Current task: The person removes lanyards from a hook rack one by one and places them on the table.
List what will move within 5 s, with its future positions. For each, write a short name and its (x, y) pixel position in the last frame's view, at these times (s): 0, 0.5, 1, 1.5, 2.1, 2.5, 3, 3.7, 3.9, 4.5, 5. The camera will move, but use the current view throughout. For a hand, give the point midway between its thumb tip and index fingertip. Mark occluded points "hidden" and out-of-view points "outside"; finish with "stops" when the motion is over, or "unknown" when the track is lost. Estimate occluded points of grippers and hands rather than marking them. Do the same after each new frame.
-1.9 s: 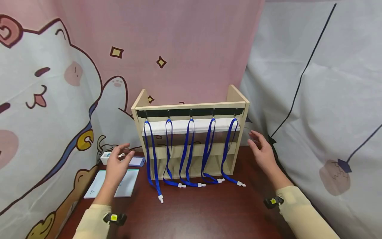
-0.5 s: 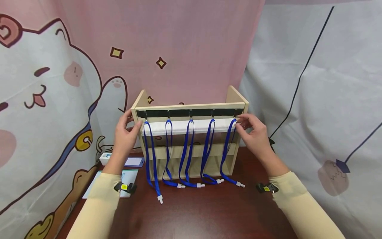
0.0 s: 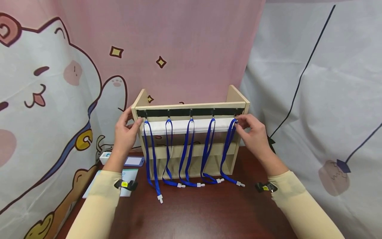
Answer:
blue lanyard with white clip: (226, 150) (228, 151) (244, 147) (256, 143) (258, 129) (252, 120) (251, 117) (247, 125) (248, 128) (248, 140) (246, 147)
right hand: (241, 122) (245, 119) (260, 111) (279, 98) (275, 87) (269, 82) (265, 79) (260, 101) (261, 109) (258, 125) (251, 133)

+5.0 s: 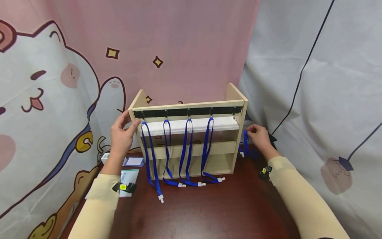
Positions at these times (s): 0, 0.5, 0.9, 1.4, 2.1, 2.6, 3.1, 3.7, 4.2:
blue lanyard with white clip: (246, 145) (244, 150) (244, 153) (244, 157) (248, 155) stops
blue lanyard with white clip: (206, 152) (206, 152) (206, 152) (206, 152) (206, 152) (206, 152) (206, 152) (206, 151) (214, 152)
right hand: (252, 131) (248, 137) (248, 142) (250, 141) (261, 130) (237, 132) (220, 126) (217, 121) (227, 119)

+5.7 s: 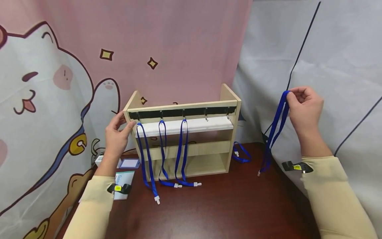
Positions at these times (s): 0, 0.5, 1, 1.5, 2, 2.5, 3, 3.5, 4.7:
blue lanyard with white clip: (275, 131) (270, 128) (274, 143) (264, 147) (258, 156) (255, 160) (254, 165) (254, 169) (248, 172)
right hand: (294, 92) (293, 88) (285, 102) (273, 116) (272, 127) (273, 138) (271, 145) (267, 154) (253, 165)

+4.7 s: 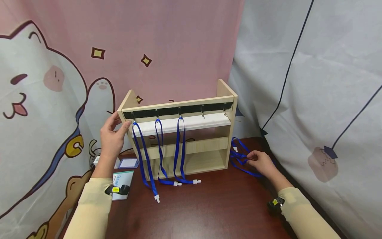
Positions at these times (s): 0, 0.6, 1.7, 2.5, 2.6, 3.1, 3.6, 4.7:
blue lanyard with white clip: (247, 168) (249, 169) (258, 175) stops
blue lanyard with white clip: (180, 153) (180, 153) (180, 153) (180, 153) (179, 153) (181, 153) (191, 153) (249, 150)
right hand: (252, 160) (248, 158) (196, 135) (185, 121) (185, 120) (187, 121) (197, 121) (270, 102)

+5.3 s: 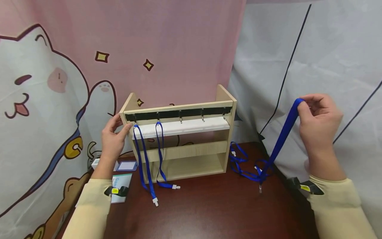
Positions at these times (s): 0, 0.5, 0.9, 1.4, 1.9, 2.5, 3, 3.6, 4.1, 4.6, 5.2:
blue lanyard with white clip: (279, 144) (284, 148) (264, 156) (249, 163) (244, 174) (243, 182) (242, 185) (241, 186) (241, 187) (240, 190) (240, 190)
right hand: (306, 98) (305, 103) (283, 115) (267, 131) (260, 148) (258, 165) (249, 171) (238, 174) (236, 174) (232, 170) (197, 150)

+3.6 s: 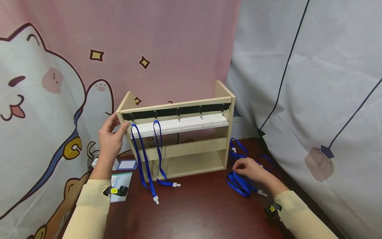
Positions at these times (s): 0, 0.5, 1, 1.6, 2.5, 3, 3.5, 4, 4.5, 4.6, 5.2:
blue lanyard with white clip: (160, 155) (160, 155) (160, 155) (160, 155) (160, 155) (161, 157) (169, 157) (192, 154) (211, 149) (214, 146) (221, 135)
right hand: (239, 171) (236, 171) (232, 167) (196, 148) (160, 124) (163, 124) (169, 123) (195, 113) (215, 103) (218, 102) (228, 95)

